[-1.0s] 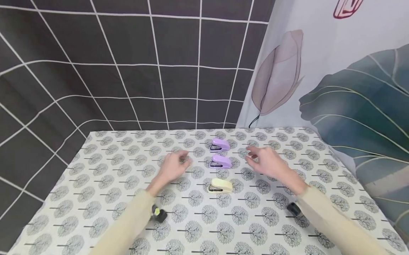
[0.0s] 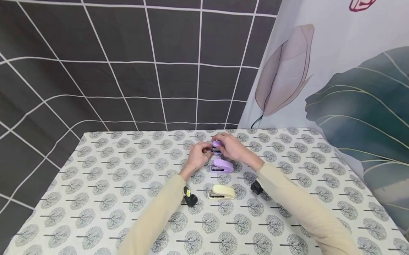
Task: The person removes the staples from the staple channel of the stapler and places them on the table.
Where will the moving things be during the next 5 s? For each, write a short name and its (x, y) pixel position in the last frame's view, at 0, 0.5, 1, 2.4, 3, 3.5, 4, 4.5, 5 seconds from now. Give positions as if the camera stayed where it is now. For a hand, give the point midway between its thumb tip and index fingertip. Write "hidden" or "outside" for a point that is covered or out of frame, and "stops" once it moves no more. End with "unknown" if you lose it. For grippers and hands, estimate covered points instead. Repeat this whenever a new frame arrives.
purple stapler: (217, 146) (217, 146) (217, 146) (229, 149) (229, 149) (218, 150) stops
right hand: (218, 144) (217, 144) (218, 143) (245, 144) (247, 139) (224, 147) (222, 151) stops

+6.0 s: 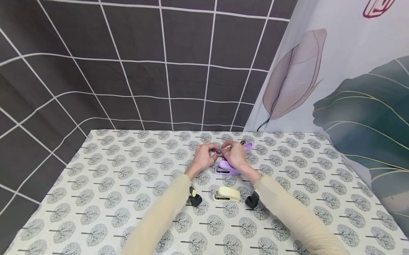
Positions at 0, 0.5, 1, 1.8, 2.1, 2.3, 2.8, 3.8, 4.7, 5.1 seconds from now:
purple stapler: (221, 152) (221, 152) (225, 153) (233, 151) stops
silver strip of staples: hidden (226, 147) (232, 144) (247, 139) (256, 138) (262, 138) (265, 145) (259, 151) stops
right hand: (225, 149) (227, 149) (231, 144) (247, 137) (255, 136) (259, 137) (266, 143) (259, 153) (259, 154) (264, 153)

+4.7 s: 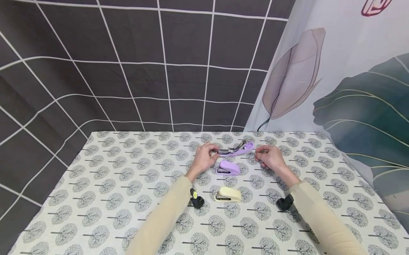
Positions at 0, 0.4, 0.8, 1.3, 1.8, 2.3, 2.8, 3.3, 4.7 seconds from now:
purple stapler: (229, 168) (229, 168) (229, 168) (225, 166) (225, 166) (228, 167) (231, 169) (234, 169) (237, 169)
left hand: (223, 153) (221, 152) (216, 162) (223, 172) stops
right hand: (259, 154) (264, 153) (247, 159) (226, 165) (227, 165) (231, 163) (241, 161) (248, 163) (256, 167)

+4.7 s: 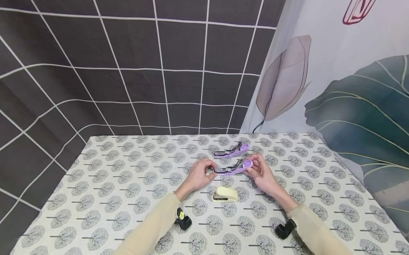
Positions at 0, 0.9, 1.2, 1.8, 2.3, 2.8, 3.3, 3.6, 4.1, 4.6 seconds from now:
purple stapler: (234, 169) (233, 170) (224, 171) (221, 172) (220, 172) (220, 171) (219, 172) (219, 171) (222, 171) (232, 170)
silver strip of staples: hidden hidden hidden hidden hidden hidden (226, 168) (226, 167) (231, 166) (248, 160)
right hand: (251, 167) (249, 164) (232, 172) (226, 173) (225, 173) (224, 173) (224, 170) (223, 171) (227, 168) (246, 161)

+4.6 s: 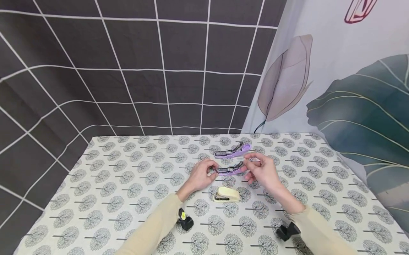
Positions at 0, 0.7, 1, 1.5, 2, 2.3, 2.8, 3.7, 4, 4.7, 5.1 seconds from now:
silver strip of staples: (250, 160) (267, 162) (266, 166) (260, 169) stops
left hand: (221, 173) (221, 173) (221, 173) (221, 173) (221, 173) (221, 173) (220, 172) (221, 199) stops
right hand: (247, 162) (268, 162) (268, 166) (265, 171) (264, 171) (264, 172) (268, 171) (224, 192) (225, 193) (240, 191) (245, 192)

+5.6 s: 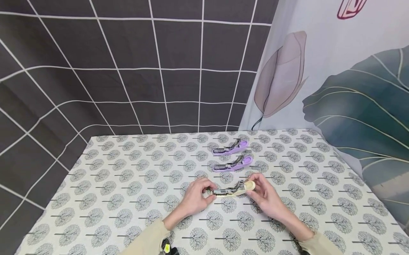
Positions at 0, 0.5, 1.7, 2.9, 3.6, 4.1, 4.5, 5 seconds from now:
silver strip of staples: hidden hidden hidden hidden (222, 190) (223, 189) (228, 187) (237, 186)
right hand: (251, 189) (252, 185) (224, 194) (222, 195) (222, 192) (223, 192) (227, 189) (236, 186)

